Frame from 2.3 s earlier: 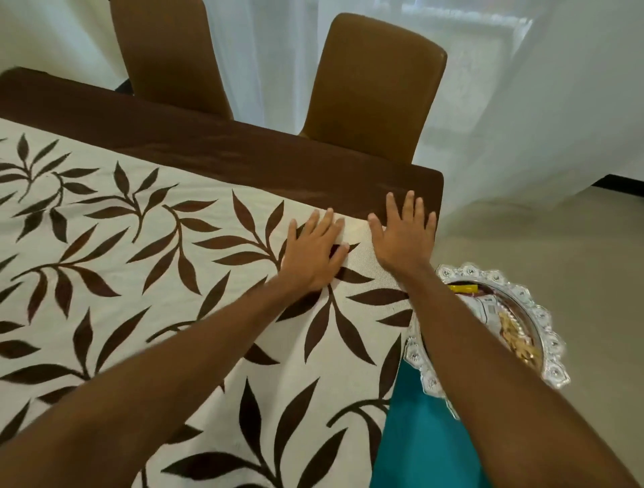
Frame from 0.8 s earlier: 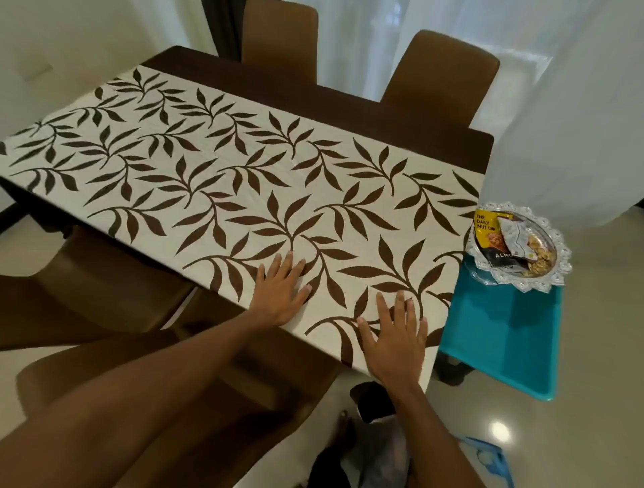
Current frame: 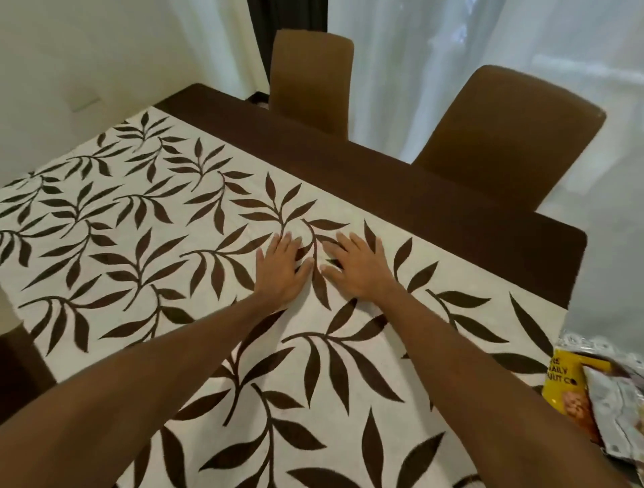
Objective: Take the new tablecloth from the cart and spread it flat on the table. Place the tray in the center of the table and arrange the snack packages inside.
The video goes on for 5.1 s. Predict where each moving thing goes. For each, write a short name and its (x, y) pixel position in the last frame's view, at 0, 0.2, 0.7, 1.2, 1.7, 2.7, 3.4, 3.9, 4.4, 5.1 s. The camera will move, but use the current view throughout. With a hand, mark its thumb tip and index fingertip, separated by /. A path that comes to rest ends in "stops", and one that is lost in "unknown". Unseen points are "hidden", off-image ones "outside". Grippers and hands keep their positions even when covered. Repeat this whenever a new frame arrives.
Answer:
leaf-patterned tablecloth: (226, 272) (223, 274) (220, 274) (225, 264) (249, 265) (219, 279) (154, 277) stops
ornate silver tray: (609, 387) (609, 387) (609, 387) (609, 387) (609, 387) (609, 387) (609, 387) (593, 417) (600, 454) outside
yellow and black almond pouch: (574, 397) (574, 397) (574, 397) (574, 397) (574, 397) (574, 397) (574, 397) (582, 408) (584, 436) outside
white snack packet with red trim: (619, 413) (619, 413) (619, 413) (619, 413) (619, 413) (619, 413) (619, 413) (616, 412) (622, 446) outside
left hand: (310, 256)/(299, 237) (340, 240)/(327, 222) (393, 214)/(377, 196) (396, 214)/(379, 196) (454, 346)/(443, 307) outside outside (560, 402)/(527, 358) (567, 425)/(558, 406) outside
right hand: (324, 263)/(326, 241) (388, 220)/(398, 202) (419, 195)/(427, 180) (514, 230)/(536, 219) (496, 336)/(507, 315) outside/(447, 487) outside outside outside outside

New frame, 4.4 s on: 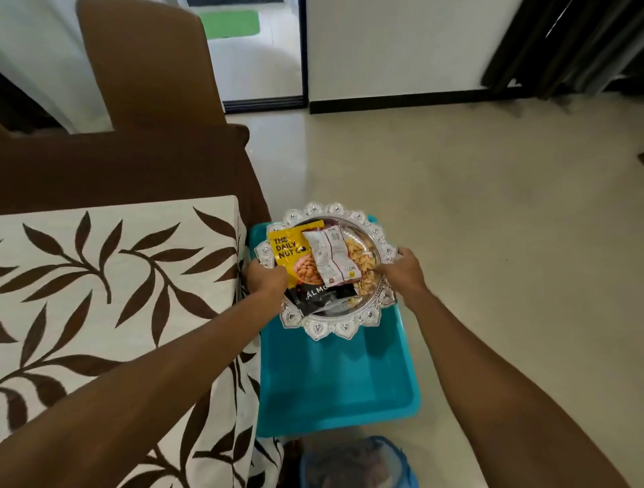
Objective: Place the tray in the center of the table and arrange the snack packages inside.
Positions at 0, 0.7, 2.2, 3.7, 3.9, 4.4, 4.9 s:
ornate silver tray: (328, 270) (302, 355) outside outside stops
yellow and black almond pouch: (304, 268) (237, 339) outside outside outside outside outside
white snack packet with red trim: (332, 256) (309, 306) outside outside outside outside outside
handful of loose nuts: (363, 267) (382, 337) outside hidden outside stops
left hand: (281, 270)/(275, 262) (165, 403)/(137, 356) unknown
right hand: (375, 271)/(392, 253) (412, 326)/(446, 281) outside outside outside outside outside

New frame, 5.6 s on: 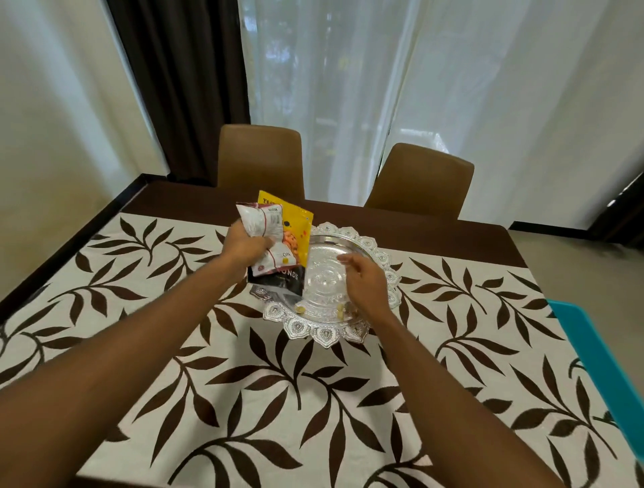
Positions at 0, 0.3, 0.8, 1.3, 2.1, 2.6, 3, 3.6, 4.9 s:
yellow and black almond pouch: (290, 244) (277, 228) (283, 236) (296, 252) (298, 253) (297, 257) (292, 257) (278, 257) (295, 248)
white snack packet with red trim: (266, 237) (250, 224) (255, 235) (269, 245) (274, 247) (272, 250) (276, 254) (282, 251) (348, 265)
handful of loose nuts: (348, 308) (347, 301) (346, 287) (353, 289) stops
left hand: (273, 241)/(266, 224) (258, 226)/(246, 207) (263, 235)/(251, 219) (277, 249)/(270, 233) (280, 249)/(272, 234) (281, 256)/(267, 240) (293, 257)/(253, 207) (336, 285)/(325, 270) (323, 296)/(342, 263)
right hand: (351, 266)/(338, 256) (322, 283)/(314, 275) (340, 287)/(337, 288) (367, 287)/(354, 265) (364, 285)/(355, 267) (317, 251)/(319, 249) (307, 263)/(307, 263) (340, 261)/(337, 257) (339, 307)/(335, 311)

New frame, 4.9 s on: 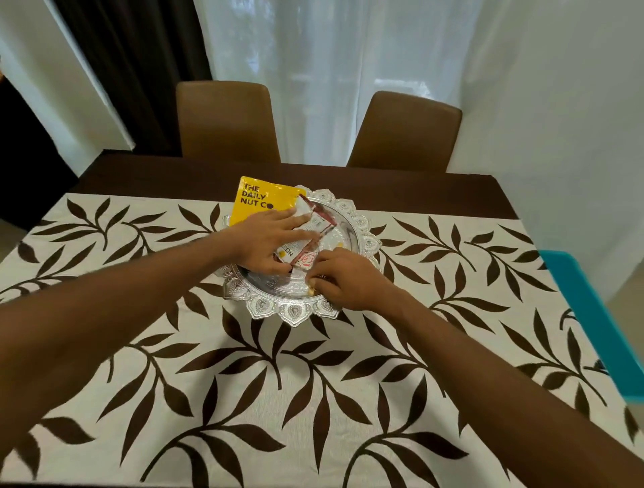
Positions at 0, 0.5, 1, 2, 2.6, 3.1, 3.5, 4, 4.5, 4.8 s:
white snack packet with red trim: (307, 231) (309, 228) (293, 249) stops
handful of loose nuts: (313, 266) (313, 266) (322, 297) (302, 295) (296, 273) (305, 253) (313, 260) (332, 265) (340, 288) (360, 308)
left hand: (295, 268)/(316, 230) (310, 258)/(314, 247) (331, 290)/(324, 290) (303, 283)/(281, 298) (301, 227)/(290, 241) (297, 202)/(300, 209) (320, 214)/(328, 230) (293, 283)/(271, 294) (332, 236)/(304, 266) (388, 248)/(371, 264)
right hand: (312, 279)/(309, 283) (335, 243)/(332, 239) (326, 275)/(328, 278) (309, 272)/(333, 286) (309, 224)/(328, 251) (317, 237)/(314, 240) unknown

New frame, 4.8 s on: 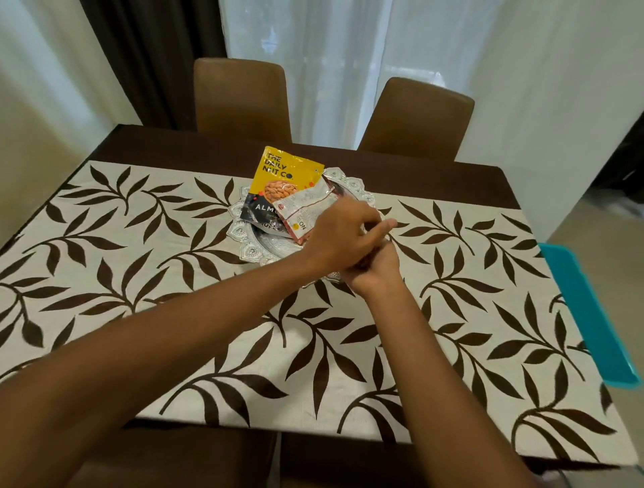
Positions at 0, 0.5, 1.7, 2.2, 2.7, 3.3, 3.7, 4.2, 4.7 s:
handful of loose nuts: (364, 260) hidden (345, 246) (348, 230) hidden hidden hidden hidden hidden
left hand: (392, 217)/(375, 233) (347, 263)/(340, 254) (365, 184)/(349, 219) (341, 203)/(337, 219) (309, 252)/(297, 261) (322, 227)/(295, 249) (376, 203)/(360, 231) (318, 228)/(312, 239) (307, 254)/(315, 249)
right hand: (366, 223)/(350, 225) (358, 208)/(352, 238) (341, 219)/(338, 227) (351, 211)/(348, 217) (317, 218)/(328, 244) (326, 210)/(333, 239) (358, 205)/(339, 212) (353, 204)/(354, 222) (341, 211)/(347, 240)

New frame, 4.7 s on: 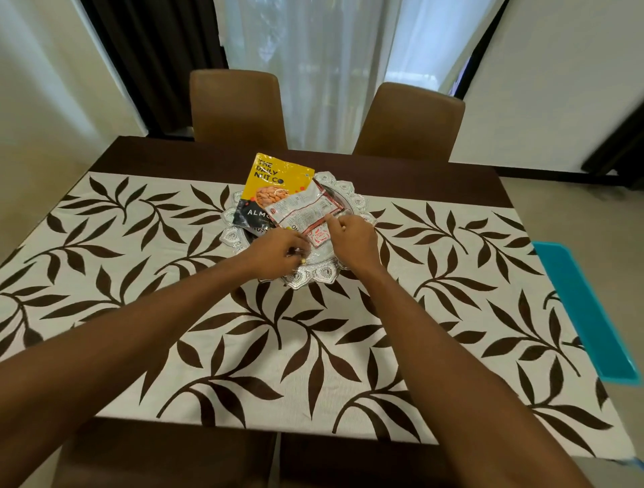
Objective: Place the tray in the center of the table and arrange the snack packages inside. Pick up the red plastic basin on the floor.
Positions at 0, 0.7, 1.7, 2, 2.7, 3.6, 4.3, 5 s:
left hand: (299, 257)/(308, 252) (295, 265)/(301, 264) (242, 276)/(247, 273) (88, 427)/(76, 444) outside outside (28, 279)/(32, 278) (56, 288)/(66, 286)
right hand: (331, 214)/(338, 242) (325, 217)/(331, 242) (301, 235)/(306, 265) (183, 367)/(206, 392) outside outside (54, 276)/(43, 287) (99, 283)/(109, 277)

